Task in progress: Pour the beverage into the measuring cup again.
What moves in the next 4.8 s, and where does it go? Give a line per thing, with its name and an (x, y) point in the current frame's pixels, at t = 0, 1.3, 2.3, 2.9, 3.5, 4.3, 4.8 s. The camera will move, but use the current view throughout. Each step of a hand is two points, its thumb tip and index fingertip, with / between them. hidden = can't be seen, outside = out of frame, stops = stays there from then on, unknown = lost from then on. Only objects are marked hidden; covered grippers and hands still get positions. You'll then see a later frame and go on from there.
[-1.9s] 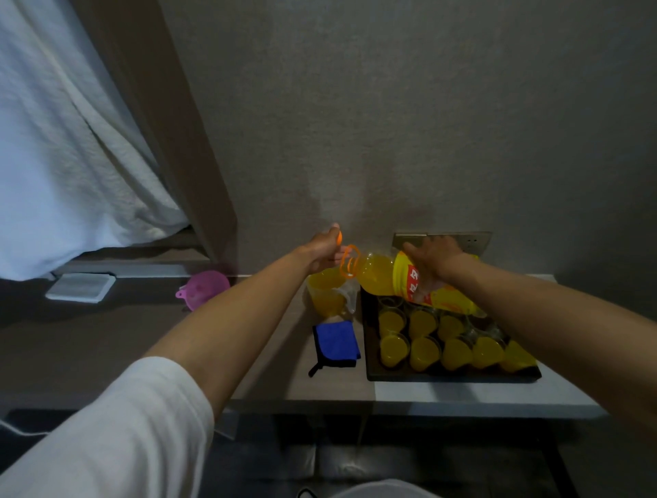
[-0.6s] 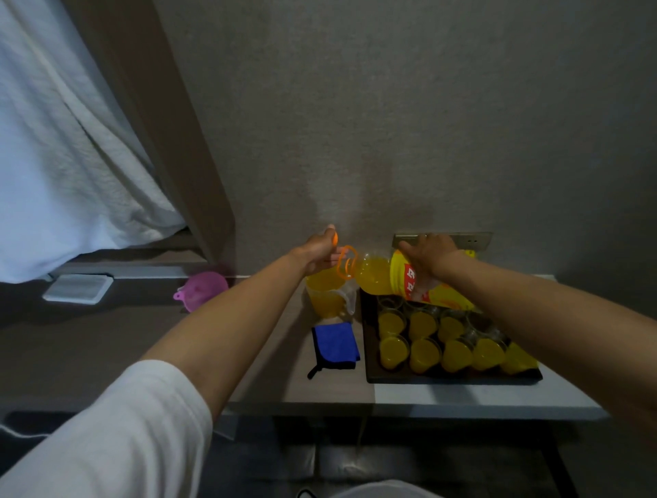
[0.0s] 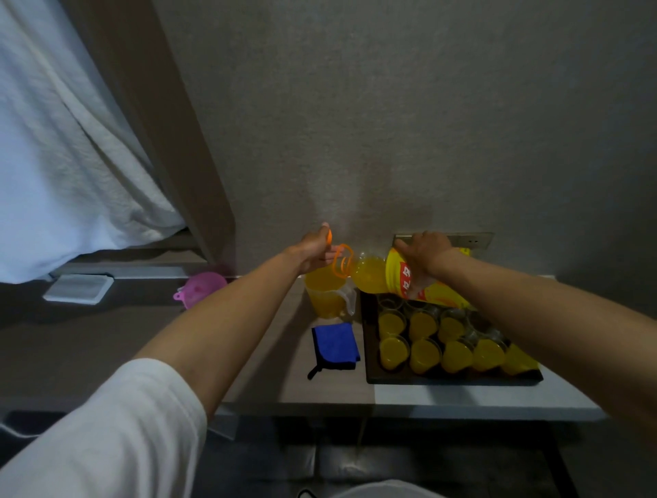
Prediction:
large juice bottle with yellow label: (403, 275) (385, 275) (326, 296) (267, 305) (274, 309) stops
orange bottle cap: (330, 236) (320, 212) (291, 179) (241, 205) (261, 237) (250, 230) (260, 249)
left hand: (325, 224)/(334, 242) (313, 198)/(321, 219) (298, 173)/(289, 182) (250, 201)/(240, 207) (268, 238)/(261, 239) (257, 228)/(248, 233) (265, 253)/(257, 247)
right hand: (406, 301)/(397, 240) (381, 302)/(388, 242) (306, 312)/(325, 268) (254, 323)/(271, 282) (256, 298)/(291, 259) (251, 290)/(278, 253) (250, 290)/(271, 262)

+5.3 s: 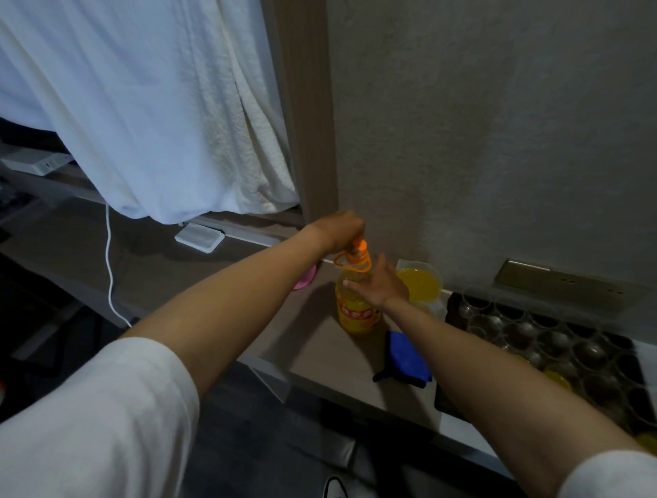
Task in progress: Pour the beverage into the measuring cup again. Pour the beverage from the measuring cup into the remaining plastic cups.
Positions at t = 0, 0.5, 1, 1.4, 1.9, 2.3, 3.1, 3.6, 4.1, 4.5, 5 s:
clear measuring cup with handle: (418, 286) (418, 286) (418, 286) (418, 286) (414, 296) (417, 293) (414, 291) (417, 291) (439, 282) (476, 281) (544, 294)
left hand: (352, 248)/(351, 240) (375, 245)/(356, 229) (353, 250)/(364, 244) (350, 260)/(367, 245) (405, 274)/(411, 249) (408, 313)/(404, 291) (425, 315)/(397, 280) (426, 315)/(403, 279) (449, 305)/(421, 267) (498, 302)/(448, 254) (575, 320)/(514, 262)
right hand: (343, 281)/(376, 256) (342, 282)/(375, 256) (342, 281)/(376, 256) (345, 283)/(375, 254) (418, 290)/(427, 289) (427, 309)/(440, 307) (428, 300)/(419, 316) (433, 309)/(432, 317) (459, 288)/(457, 305) (508, 277)/(505, 297) (581, 287)/(568, 296)

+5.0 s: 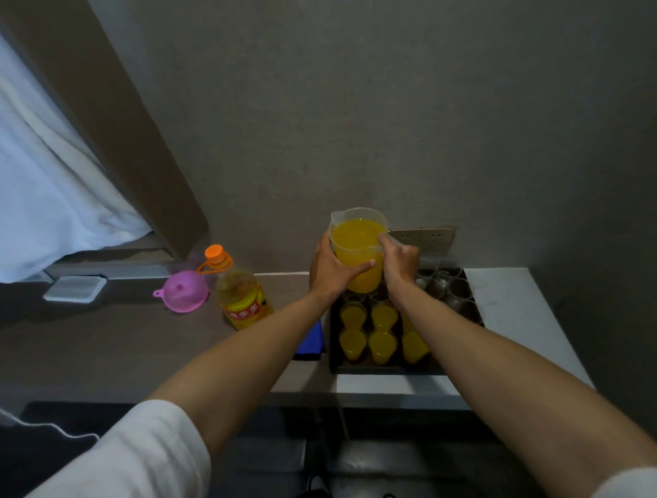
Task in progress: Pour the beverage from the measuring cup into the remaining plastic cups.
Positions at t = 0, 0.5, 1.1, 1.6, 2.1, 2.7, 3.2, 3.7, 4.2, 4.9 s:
clear measuring cup with handle: (359, 247) (387, 240) (440, 240) (485, 244) (491, 250) (497, 251) (499, 254) (506, 250) (490, 261) (492, 261)
small clear plastic cup: (441, 312) (441, 312) (441, 312) (441, 312) (441, 312) (443, 307) (449, 288) (441, 261) (434, 252) (433, 251)
left hand: (377, 260)/(338, 229) (396, 259)/(365, 220) (430, 272)/(414, 222) (451, 299)/(435, 286) (462, 322)/(427, 288) (466, 314)/(426, 290) (470, 294)/(439, 279) (457, 267)/(430, 245) (448, 259)/(425, 239) (449, 259)/(424, 239)
right hand: (380, 234)/(374, 244) (412, 229)/(408, 238) (471, 233)/(472, 245) (515, 234)/(530, 247) (522, 240)/(525, 248) (529, 241)/(533, 251) (534, 241)/(534, 245) (542, 232)/(541, 241) (526, 235)/(517, 241) (515, 227)/(513, 236)

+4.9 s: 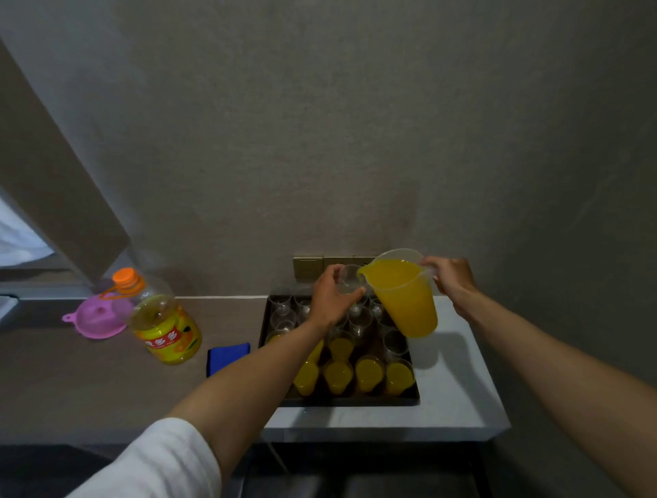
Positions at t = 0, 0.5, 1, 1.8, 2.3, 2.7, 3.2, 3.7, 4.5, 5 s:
clear measuring cup with handle: (401, 292) (404, 292) (405, 290) (410, 289) (411, 290) (412, 292) (418, 289) (426, 290) stops
small clear plastic cup: (351, 280) (353, 282) (355, 282) (361, 282) (363, 283) (368, 286) (372, 299) (375, 318) (371, 332) (372, 335)
left hand: (364, 289)/(344, 268) (368, 291)/(347, 270) (369, 290)/(350, 270) (373, 291)/(356, 271) (377, 294)/(361, 272) (380, 298)/(357, 269) (381, 312)/(366, 290) (383, 334)/(370, 309) (379, 347)/(365, 322) (377, 350)/(366, 326)
right hand: (421, 260)/(420, 268) (420, 260)/(422, 270) (420, 257)/(426, 268) (425, 257)/(427, 271) (428, 259)/(429, 272) (435, 265)/(435, 274) (447, 269)/(443, 274) (453, 268)/(450, 280) (452, 273)/(450, 281) (453, 274)/(451, 281)

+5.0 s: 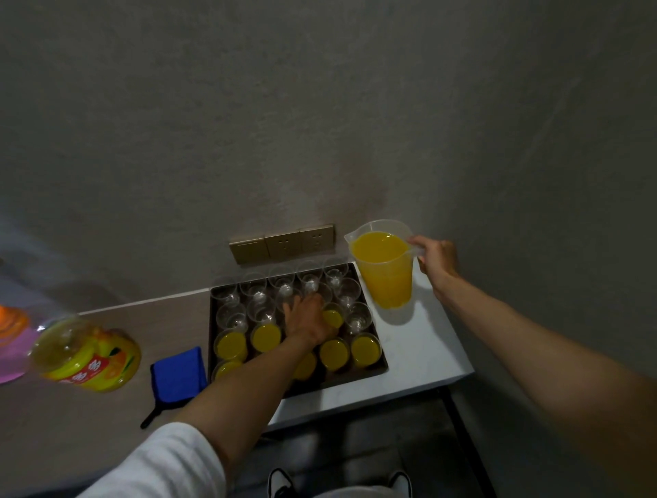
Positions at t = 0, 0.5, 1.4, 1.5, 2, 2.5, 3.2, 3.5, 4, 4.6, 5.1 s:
clear measuring cup with handle: (383, 263) (386, 266) (388, 270) (388, 269) (397, 272) (408, 274) (415, 276) (415, 279) (407, 284) (400, 284) (402, 286)
small clear plastic cup: (357, 317) (357, 317) (357, 317) (357, 317) (357, 317) (363, 314) (365, 294) (360, 280) (347, 270) (343, 271) (345, 276)
left hand: (338, 330)/(324, 306) (339, 331)/(329, 298) (344, 326)/(324, 296) (345, 323)/(324, 292) (366, 328)/(361, 296) (355, 327)/(368, 301) (375, 310)/(364, 282) (375, 285)/(357, 262) (361, 283)/(342, 260) (359, 285)/(338, 258) (360, 287)/(342, 269)
right hand: (409, 239)/(407, 247) (410, 243)/(410, 253) (412, 245)/(415, 258) (413, 246)/(415, 257) (422, 248)/(421, 263) (432, 252)/(433, 259) (440, 254)/(440, 265) (442, 253)/(444, 264) (427, 247)/(433, 263) (414, 242)/(418, 259) (412, 244)/(417, 260)

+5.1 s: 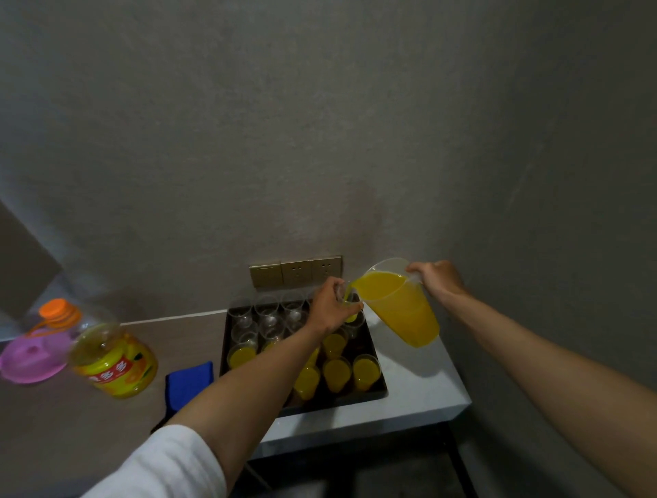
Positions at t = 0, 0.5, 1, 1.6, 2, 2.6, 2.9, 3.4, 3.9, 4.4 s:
clear measuring cup with handle: (397, 302) (397, 303) (398, 304) (397, 303) (396, 305) (398, 306) (396, 306) (398, 312) (401, 315) (403, 315)
small clear plastic cup: (349, 297) (348, 298) (346, 300) (344, 299) (344, 299) (348, 301) (352, 303) (355, 308) (361, 319) (365, 329)
left hand: (362, 306)/(347, 290) (362, 308)/(345, 288) (360, 310)/(343, 290) (357, 309)/(339, 286) (355, 312)/(341, 290) (363, 313)/(347, 293) (366, 314)/(351, 289) (364, 320)/(352, 296) (367, 332)/(357, 311) (375, 342)/(362, 319)
right hand: (406, 266)/(410, 280) (405, 268)/(409, 283) (404, 268)/(409, 281) (400, 268)/(404, 279) (399, 270)/(406, 285) (404, 272)/(408, 285) (415, 279)/(418, 294) (424, 296)/(426, 305) (426, 302)/(426, 314) (426, 302)/(425, 311)

